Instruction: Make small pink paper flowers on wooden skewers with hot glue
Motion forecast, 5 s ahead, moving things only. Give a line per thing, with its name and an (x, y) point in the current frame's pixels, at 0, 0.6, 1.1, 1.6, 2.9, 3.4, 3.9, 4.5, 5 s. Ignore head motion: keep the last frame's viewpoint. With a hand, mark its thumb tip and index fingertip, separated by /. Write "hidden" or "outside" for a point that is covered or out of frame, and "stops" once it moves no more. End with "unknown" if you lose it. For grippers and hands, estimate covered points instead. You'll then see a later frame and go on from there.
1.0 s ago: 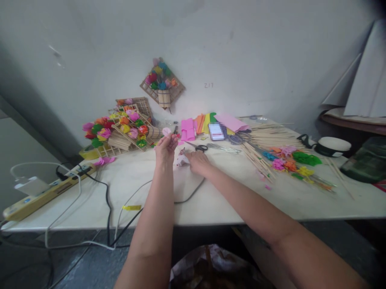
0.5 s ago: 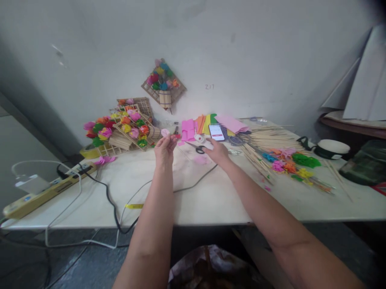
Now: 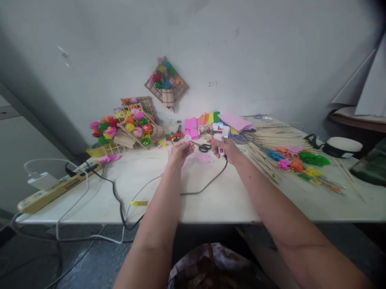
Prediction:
white hot glue gun: (217, 134) (213, 138) (212, 138) (212, 138) (211, 139) stops
right hand: (212, 140)/(210, 145) (210, 141)/(209, 149) (209, 141)/(211, 149) (208, 143)/(212, 151) (207, 145)/(213, 152) (207, 143)/(212, 149) (207, 142)/(212, 149) (204, 147)/(211, 152) (202, 147)/(210, 152)

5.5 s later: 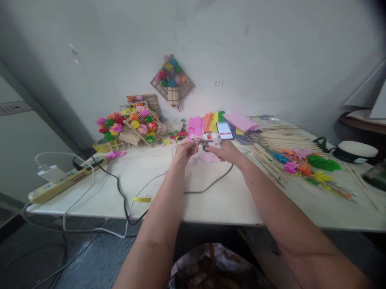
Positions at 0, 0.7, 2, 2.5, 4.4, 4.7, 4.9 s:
white hot glue gun: (212, 140) (211, 137) (210, 138) (211, 137) (206, 134) (199, 130) (194, 128)
pink paper flower on a wooden skewer: (192, 140) (192, 140) (191, 139) (192, 139) (207, 133) (204, 131) (202, 132)
left hand: (195, 142)/(194, 143) (196, 142)/(196, 143) (194, 143)/(193, 142) (194, 143)/(193, 141) (208, 141)/(206, 140) (205, 139)/(203, 138) (203, 139)/(201, 138)
right hand: (206, 148)/(211, 152) (206, 145)/(210, 149) (206, 147)/(209, 147) (207, 146)/(209, 146) (198, 138)/(199, 141) unknown

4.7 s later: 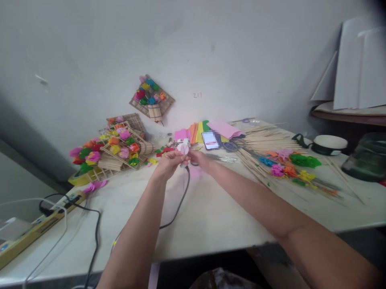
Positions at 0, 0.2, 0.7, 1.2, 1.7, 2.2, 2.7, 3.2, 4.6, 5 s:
pink paper flower on a wooden skewer: (185, 149) (184, 151) (181, 157) (181, 159) (180, 159) (180, 159) (179, 159) (176, 158) (187, 164) (191, 165)
translucent hot glue stick: hidden hidden hidden hidden hidden hidden (184, 146) (193, 130) (218, 145) (217, 146)
left hand: (186, 158)/(185, 157) (184, 158)/(183, 157) (182, 163)/(181, 163) (180, 166)/(180, 166) (180, 166)/(180, 166) (180, 166)/(179, 166) (178, 166)/(178, 166) (176, 165)/(176, 165) (188, 171)/(186, 170) (191, 172)/(191, 170)

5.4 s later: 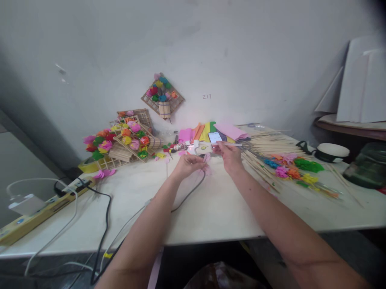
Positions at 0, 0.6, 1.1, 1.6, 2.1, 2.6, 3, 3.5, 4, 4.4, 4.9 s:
white hot glue gun: (192, 149) (192, 149) (192, 149) (192, 149) (192, 149) (204, 147) (211, 146) (227, 140) (221, 145) (213, 149) (213, 148)
pink paper flower on a wooden skewer: (207, 160) (210, 161) (213, 162) (214, 162) (213, 161) (220, 160) (224, 159) (194, 147) (191, 150) stops
translucent hot glue stick: (227, 144) (229, 142) (230, 142) (232, 141) (231, 141) (229, 141) (233, 143) (244, 139) (240, 141) (235, 143) (236, 141)
left hand: (207, 165)/(206, 164) (211, 167)/(210, 167) (213, 168)/(212, 168) (214, 168)/(213, 169) (213, 167)/(211, 166) (219, 167)/(219, 165) (224, 166)/(222, 164) (198, 152)/(196, 151) (193, 156)/(191, 155) stops
right hand: (218, 142)/(218, 143) (220, 140)/(219, 142) (221, 139)/(218, 142) (220, 139)/(218, 144) (218, 141)/(215, 142) (208, 154)/(212, 160) (209, 151)/(209, 154) (216, 144)/(217, 148) (216, 147)/(215, 156) (212, 151)/(214, 159) (210, 151)/(216, 159)

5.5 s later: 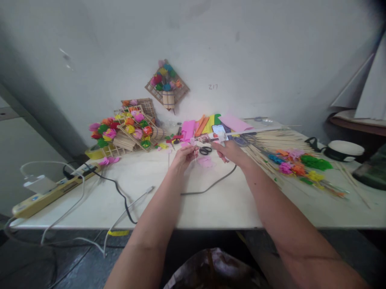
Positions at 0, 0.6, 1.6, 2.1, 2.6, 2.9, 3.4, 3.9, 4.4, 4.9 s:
white hot glue gun: (215, 139) (215, 140) (216, 139) (219, 134) (204, 145) (184, 153) hidden hidden hidden hidden
pink paper flower on a wooden skewer: (193, 142) (193, 143) (194, 143) (194, 143) (163, 126) (158, 110) (187, 127) (200, 137) (200, 141) (200, 142)
translucent hot glue stick: (239, 132) (239, 132) (240, 134) (242, 134) (222, 150) hidden hidden hidden hidden hidden
left hand: (195, 148)/(194, 147) (194, 148)/(193, 147) (195, 149)/(195, 147) (195, 149)/(195, 147) (170, 132)/(168, 132) (162, 118)/(161, 117) (193, 131)/(194, 130) (201, 142)/(202, 141) (201, 145)/(202, 145) (201, 146)/(202, 146)
right hand: (210, 143)/(218, 153) (208, 146)/(219, 155) (210, 143)/(215, 151) (212, 139)/(216, 148) (202, 150)/(202, 149) (186, 158)/(190, 154) (186, 160)/(186, 156) (214, 158)/(214, 158) (210, 165)/(212, 163) (211, 158)/(214, 159)

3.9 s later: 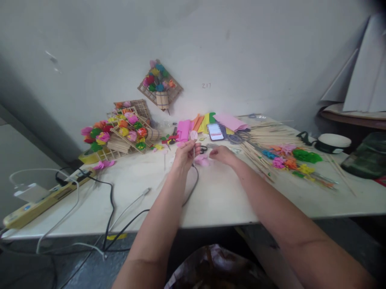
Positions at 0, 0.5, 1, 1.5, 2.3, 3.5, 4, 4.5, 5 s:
pink paper flower on a wooden skewer: (194, 136) (195, 141) (195, 142) (199, 143) (204, 145) stops
small pink paper petal: (204, 162) (203, 161) (206, 160) (209, 148) (206, 143) stops
left hand: (195, 142)/(196, 141) (196, 145)/(196, 145) (196, 146)/(196, 145) (199, 148)/(200, 148) (204, 150)/(203, 150) (206, 151)/(206, 150) (207, 151)/(207, 152) stops
right hand: (210, 156)/(210, 156) (206, 164)/(208, 161) (206, 157)/(210, 157) (209, 147)/(211, 147) (207, 142)/(211, 142) (205, 141)/(207, 146) (204, 144)/(208, 147) (205, 145)/(209, 147) (209, 140)/(209, 146)

